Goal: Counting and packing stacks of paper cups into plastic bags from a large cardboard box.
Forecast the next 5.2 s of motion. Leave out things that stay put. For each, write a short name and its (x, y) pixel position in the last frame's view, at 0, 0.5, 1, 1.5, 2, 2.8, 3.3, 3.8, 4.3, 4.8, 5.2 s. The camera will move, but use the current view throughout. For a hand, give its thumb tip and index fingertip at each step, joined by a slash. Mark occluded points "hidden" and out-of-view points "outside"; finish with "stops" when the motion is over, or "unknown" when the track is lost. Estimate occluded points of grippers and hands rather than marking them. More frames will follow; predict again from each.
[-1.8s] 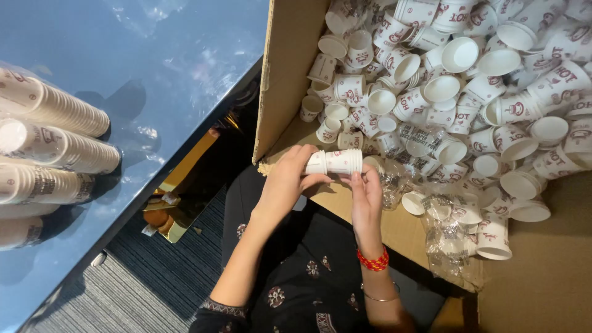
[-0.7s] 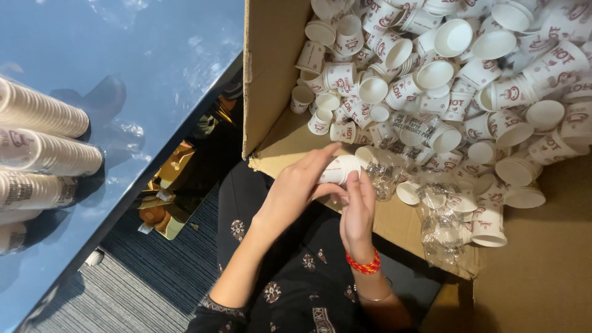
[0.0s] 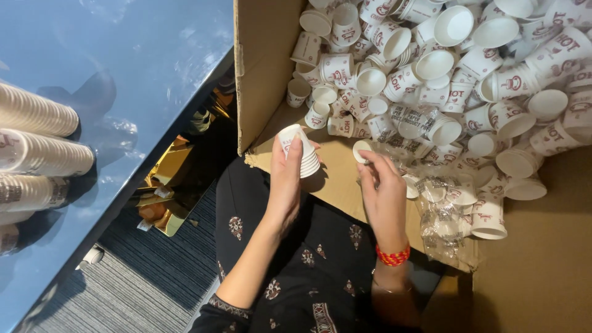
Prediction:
stack of white paper cups: (300, 151) (328, 156) (319, 167) (344, 191) (346, 189) (323, 177) (297, 171) (338, 163) (355, 169) (337, 178) (341, 183)
white paper cup with red print: (364, 152) (364, 150) (366, 148) (372, 146) (372, 153) (327, 167) hidden hidden hidden hidden hidden
white paper cup with red print: hidden hidden (352, 141) (352, 141) (352, 141) (352, 141) (331, 155) (339, 158) hidden hidden hidden
white paper cup with red print: (297, 93) (297, 93) (297, 93) (297, 93) (297, 93) (297, 93) (297, 93) (297, 93) (297, 93) (296, 86) (301, 108)
left hand: (295, 139)/(301, 133) (340, 169)/(331, 139) (319, 164)/(328, 153) (347, 195)/(351, 180) (353, 195)/(353, 178) (322, 172)/(330, 154) (304, 168)/(303, 156) (331, 172)/(312, 144) (344, 159)/(319, 126) (308, 121)/(310, 101) (324, 143)/(314, 111)
right hand: (361, 165)/(363, 154) (366, 154)/(375, 154) (380, 154)/(388, 154) (383, 158)/(391, 158) (381, 163)/(390, 165) (337, 184)/(336, 161) (323, 162)/(330, 152) (342, 166)/(360, 143) (339, 177)/(364, 156) (321, 187)/(349, 163) (324, 193)/(353, 168)

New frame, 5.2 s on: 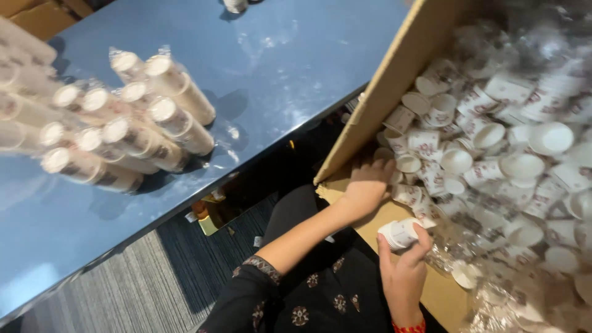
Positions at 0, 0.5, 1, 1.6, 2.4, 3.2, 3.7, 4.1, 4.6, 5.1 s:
stack of white paper cups: (401, 234) (402, 230) (403, 232) (404, 223) (406, 228) (405, 229) (403, 229) (413, 227) (415, 232) (418, 230)
white paper cup with red print: (383, 157) (391, 195) (396, 194) (408, 208) hidden hidden hidden hidden hidden hidden
white paper cup with red print: hidden hidden hidden (430, 216) (429, 223) (430, 208) (429, 215) (432, 223) (429, 230) (437, 227)
clear plastic bag with black print: (477, 209) (477, 209) (477, 209) (477, 209) (477, 209) (489, 205) (512, 204) stops
left hand: (390, 194)/(391, 164) (401, 210)/(397, 187) (408, 212)/(400, 183) (410, 221)/(406, 194) (414, 237)/(427, 212) (415, 242)/(415, 212) (418, 238)/(422, 215) (416, 243)/(422, 214) (414, 251)/(417, 224) (411, 248)/(412, 221)
right hand: (380, 237)/(417, 224) (380, 234)/(419, 221) (380, 234)/(418, 222) (390, 234)/(423, 219) (429, 233)/(440, 219) (434, 228)/(441, 229) (433, 241)/(440, 237) (429, 231)/(449, 214) (433, 226)/(449, 209) (438, 226)/(453, 209)

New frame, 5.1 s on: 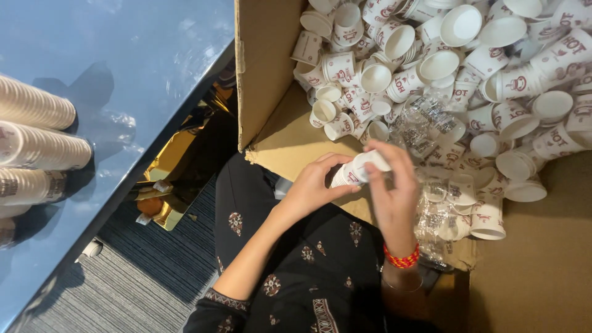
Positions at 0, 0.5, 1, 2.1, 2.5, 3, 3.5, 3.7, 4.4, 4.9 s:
stack of white paper cups: (356, 171) (355, 174) (354, 170) (350, 172) (354, 163) (349, 167) (347, 168) (346, 170) (344, 170) (348, 165)
white paper cup with red print: (322, 113) (323, 112) (362, 145) (350, 170) hidden hidden hidden hidden hidden hidden
white paper cup with red print: (339, 127) (339, 127) (339, 127) (339, 127) (339, 127) (339, 127) (341, 134) (344, 130) (350, 165) hidden
left hand: (355, 191)/(351, 162) (314, 129)/(325, 117) (351, 131)/(357, 135) (333, 134)/(349, 126) (383, 163)/(379, 143) (364, 176)/(354, 162) (355, 187)/(353, 164) (353, 191)/(355, 165) (358, 187)/(359, 144) (364, 182)/(359, 164)
right hand: (371, 163)/(381, 141) (336, 181)/(360, 159) (335, 180)/(356, 159) (335, 182)/(366, 145) (330, 186)/(358, 145) (371, 153)/(361, 130) (343, 139)/(326, 120) (341, 142)/(334, 123) (345, 172)/(358, 136) (415, 167)/(421, 164)

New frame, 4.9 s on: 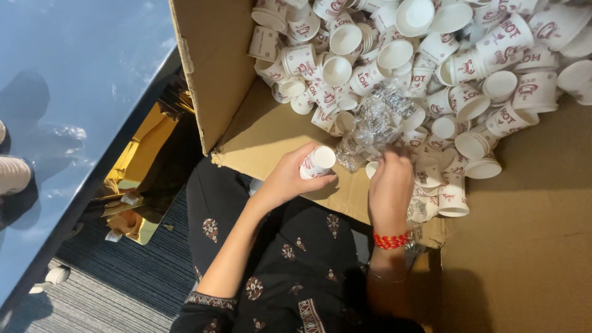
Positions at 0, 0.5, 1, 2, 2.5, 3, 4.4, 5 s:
white paper cup with red print: hidden (374, 128) (385, 131) (325, 158) (326, 159) hidden hidden hidden
white paper cup with red print: hidden hidden hidden hidden hidden hidden (371, 157) (364, 146)
clear plastic bag with black print: (373, 125) (336, 102) (321, 100) stops
left hand: (333, 179)/(328, 161) (332, 181)/(327, 160) (330, 182)/(325, 162) (330, 180)/(326, 145) (332, 186)/(327, 158) stops
right hand: (382, 158)/(387, 155) (366, 137)/(388, 119) (385, 136)/(406, 114) (321, 164)/(329, 141) (327, 158)/(336, 135) (352, 157)/(366, 152) (368, 166)/(366, 160) (378, 155)/(379, 144)

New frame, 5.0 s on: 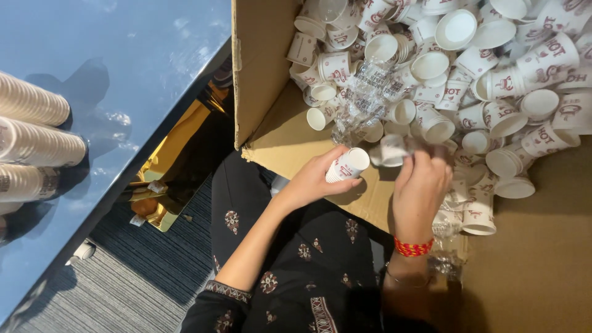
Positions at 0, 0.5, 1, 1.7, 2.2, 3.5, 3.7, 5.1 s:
white paper cup with red print: (394, 151) (373, 146) (366, 151) (354, 162) hidden hidden hidden hidden
white paper cup with red print: (319, 117) (319, 117) (319, 117) (319, 113) (321, 105) (362, 153) (361, 163) hidden
left hand: (357, 186)/(354, 162) (355, 184)/(354, 161) (355, 189)/(354, 161) (324, 125)/(317, 109) (313, 123)/(321, 100) (366, 164)/(370, 138) (365, 176)/(372, 152) (363, 183)/(358, 154)
right hand: (409, 160)/(411, 149) (384, 158)/(376, 135) (370, 164)/(376, 136) (328, 168)/(346, 153) (324, 177)/(339, 162) (332, 180)/(339, 157) (347, 186)/(353, 161) (381, 150)/(401, 124)

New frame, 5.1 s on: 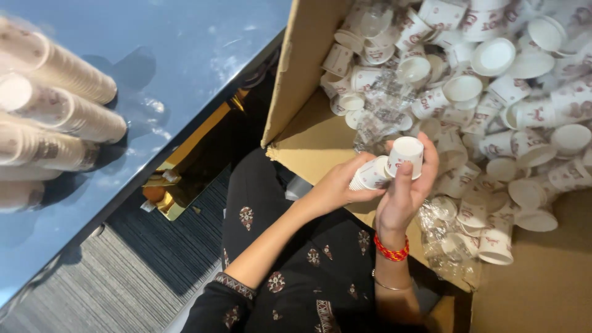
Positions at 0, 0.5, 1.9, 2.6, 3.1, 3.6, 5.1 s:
stack of white paper cups: (372, 174) (375, 173) (135, 94) stops
white paper cup with red print: (405, 157) (385, 167) hidden hidden hidden hidden hidden
white paper cup with red print: hidden hidden hidden (411, 161) (348, 184) (64, 72) (98, 86)
clear plastic bag with black print: (447, 242) (447, 242) (447, 242) (447, 242) (447, 242) (447, 242) (320, 155)
left hand: (380, 193)/(378, 164) (360, 204)/(365, 158) (150, 154)/(106, 139) (172, 139)/(132, 125) (358, 213)/(331, 160) (97, 65)/(39, 52) (301, 222)/(280, 163)
right hand: (404, 161)/(426, 138) (359, 171)/(390, 161) (115, 146)/(97, 58) (398, 159)/(407, 156) (374, 183)/(364, 189) (390, 200)/(391, 184) (322, 186)/(331, 167)

